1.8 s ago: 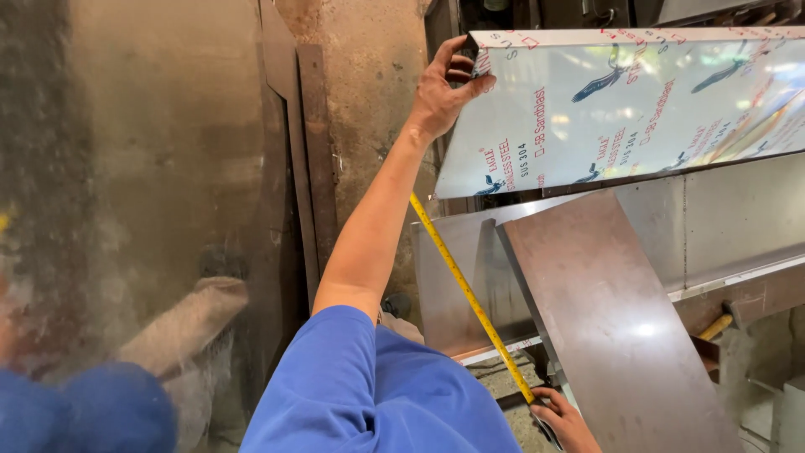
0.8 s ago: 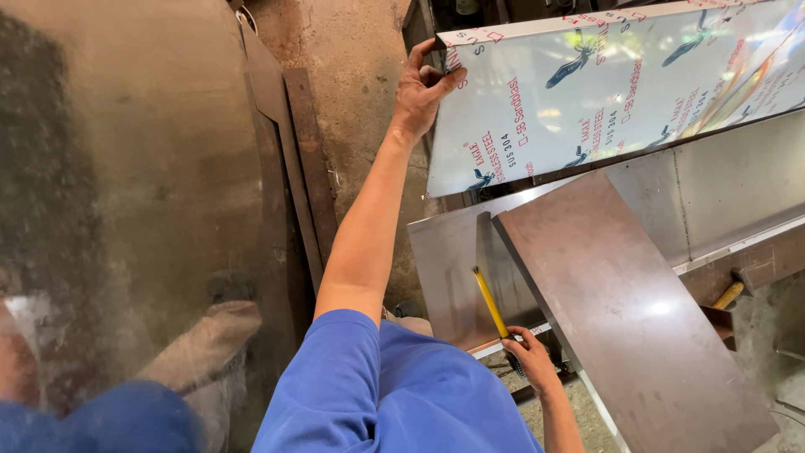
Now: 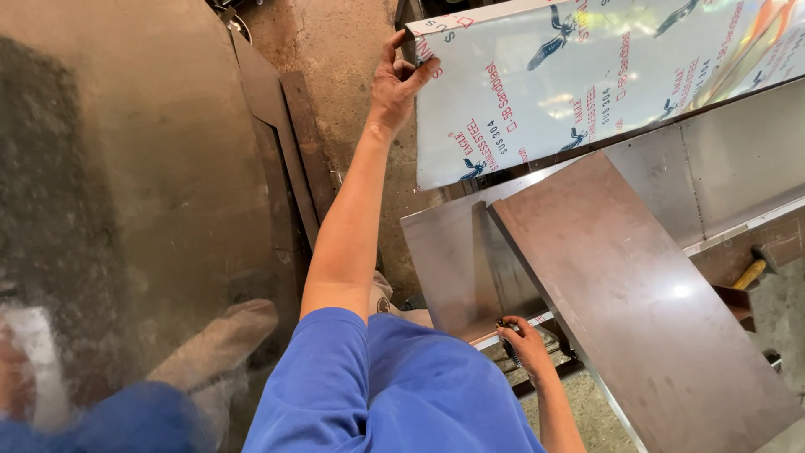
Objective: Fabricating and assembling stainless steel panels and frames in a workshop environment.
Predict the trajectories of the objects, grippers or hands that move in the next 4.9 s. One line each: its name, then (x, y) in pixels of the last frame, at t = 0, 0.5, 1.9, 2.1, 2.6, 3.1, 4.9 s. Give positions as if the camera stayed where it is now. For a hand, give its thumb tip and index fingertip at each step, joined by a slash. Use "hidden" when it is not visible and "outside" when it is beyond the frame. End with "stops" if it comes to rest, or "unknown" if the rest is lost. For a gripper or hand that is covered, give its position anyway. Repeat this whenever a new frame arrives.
yellow tape measure with dark case: (509, 337) (500, 328) (478, 275) (478, 274) (467, 273) stops
long steel panel with printed film: (597, 78) (578, 102) (600, 59) (597, 58) (595, 54) (567, 58) (613, 39)
bare steel panel with folded edge: (635, 302) (635, 302) (635, 302) (635, 302) (633, 291) (598, 262) outside
left hand: (436, 67)/(413, 32) (427, 66)/(393, 27) (501, 24)/outside (529, 25)/outside (534, 14)/outside (520, 14)/outside unknown
right hand: (500, 329)/(501, 322) (500, 330)/(502, 320) (478, 256)/(506, 257) (482, 255)/(513, 263) (583, 277)/(569, 284) (582, 270)/(582, 279) outside

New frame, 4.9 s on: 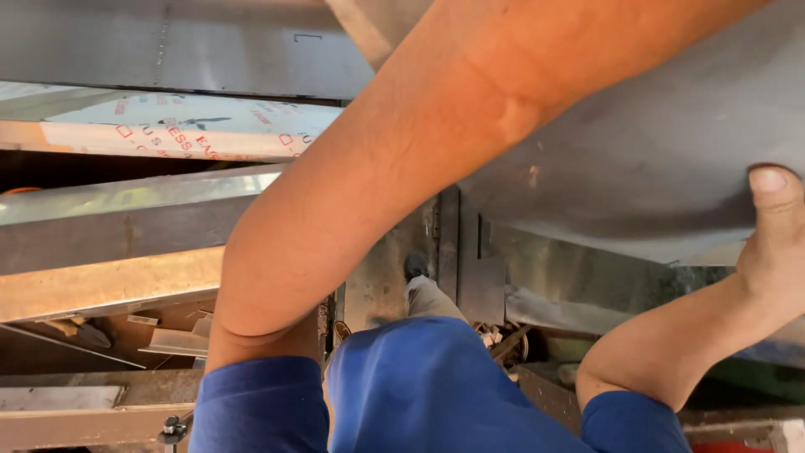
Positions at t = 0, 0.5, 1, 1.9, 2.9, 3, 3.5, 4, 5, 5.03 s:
bare steel panel with folded edge: (654, 151) (531, 126) (480, 194) (434, 265) (458, 265) (453, 267) (522, 267) (535, 203) (474, 241) (474, 242)
right hand: (768, 161)/(781, 163) (620, 189)/(604, 205) (554, 209)/(529, 202) (491, 258)/(489, 279) (535, 256)/(497, 247) (520, 263)/(483, 257) (471, 315)/(456, 307) (483, 331)/(497, 329) (455, 350)/(475, 322) (453, 348)/(474, 321)

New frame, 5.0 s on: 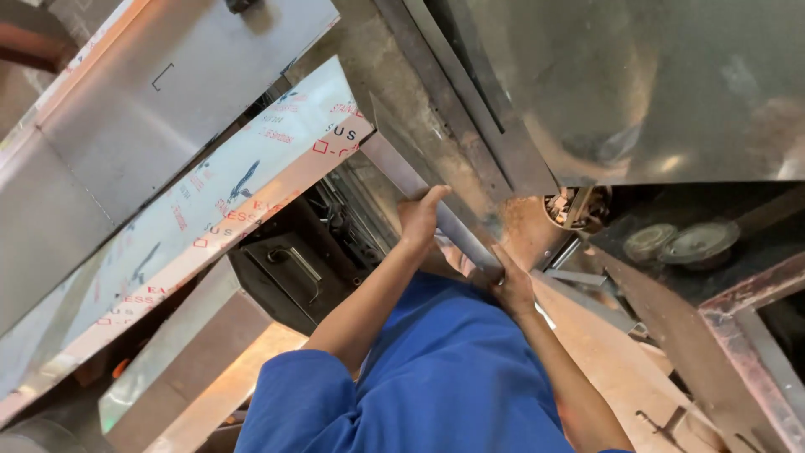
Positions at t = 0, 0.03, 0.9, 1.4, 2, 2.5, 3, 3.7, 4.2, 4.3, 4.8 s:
bare steel panel with folded edge: (428, 195) (428, 197) (430, 188) (417, 178) (409, 179) (413, 188) stops
left hand: (444, 189)/(440, 196) (442, 189)/(439, 195) (451, 190)/(448, 190) (433, 177)/(430, 179) (429, 173)/(420, 175) (381, 160)/(372, 140) (378, 158)/(372, 136) stops
right hand: (491, 281)/(495, 246) (488, 282)/(493, 246) (487, 271)/(490, 235) (473, 254)/(475, 220) (455, 267)/(466, 226) (457, 268)/(465, 238) (456, 267)/(461, 250) (457, 264)/(460, 247) (459, 262)/(459, 247) (457, 264)/(457, 247) (457, 264)/(462, 254)

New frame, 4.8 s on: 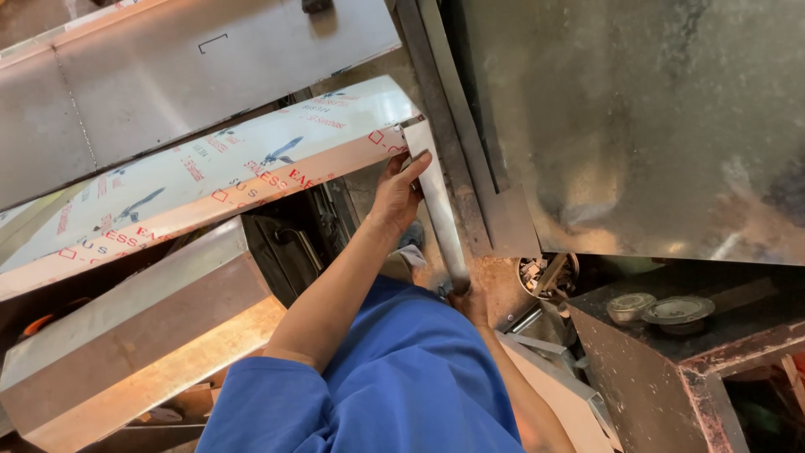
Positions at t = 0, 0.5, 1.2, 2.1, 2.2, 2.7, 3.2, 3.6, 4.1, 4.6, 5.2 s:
left hand: (424, 158)/(418, 143) (420, 157)/(415, 142) (420, 155)/(416, 145) (418, 155)/(416, 154) (415, 162)/(409, 173) (400, 150)/(403, 109) (399, 155)/(409, 108) (423, 143)/(415, 111) (416, 130)/(412, 111) (399, 117)/(402, 110) (419, 135)/(412, 113)
right hand: (451, 292)/(457, 284) (449, 291)/(456, 281) (455, 288)/(460, 264) stops

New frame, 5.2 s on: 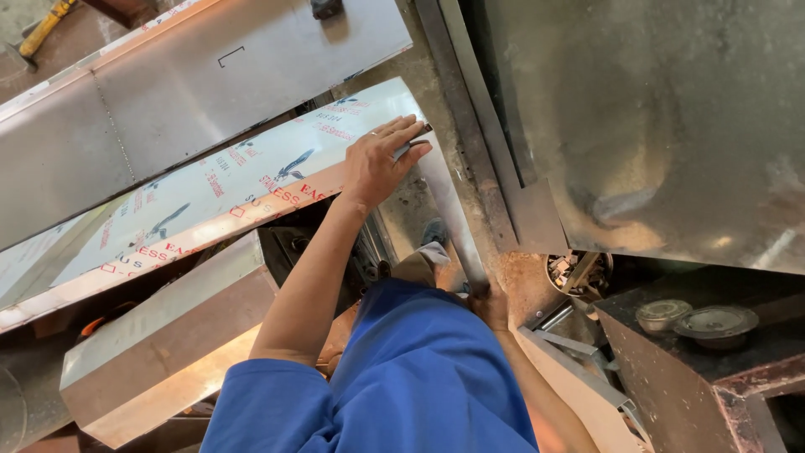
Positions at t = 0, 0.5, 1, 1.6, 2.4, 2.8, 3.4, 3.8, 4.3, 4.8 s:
bare steel panel with folded edge: (452, 209) (451, 209) (445, 209) (440, 206) (439, 206) (440, 219) (443, 225) (443, 225) (436, 214) (441, 216)
left hand: (428, 147)/(421, 124) (426, 146)/(424, 123) (449, 196)/(417, 180) (471, 221)/(460, 218) (476, 217)/(464, 205) (470, 218)/(460, 212) stops
right hand: (469, 289)/(481, 263) (472, 290)/(482, 264) (462, 290)/(482, 263) (469, 290)/(485, 264) (516, 342)/(507, 342) (509, 335)/(503, 334) (504, 332)/(497, 330) stops

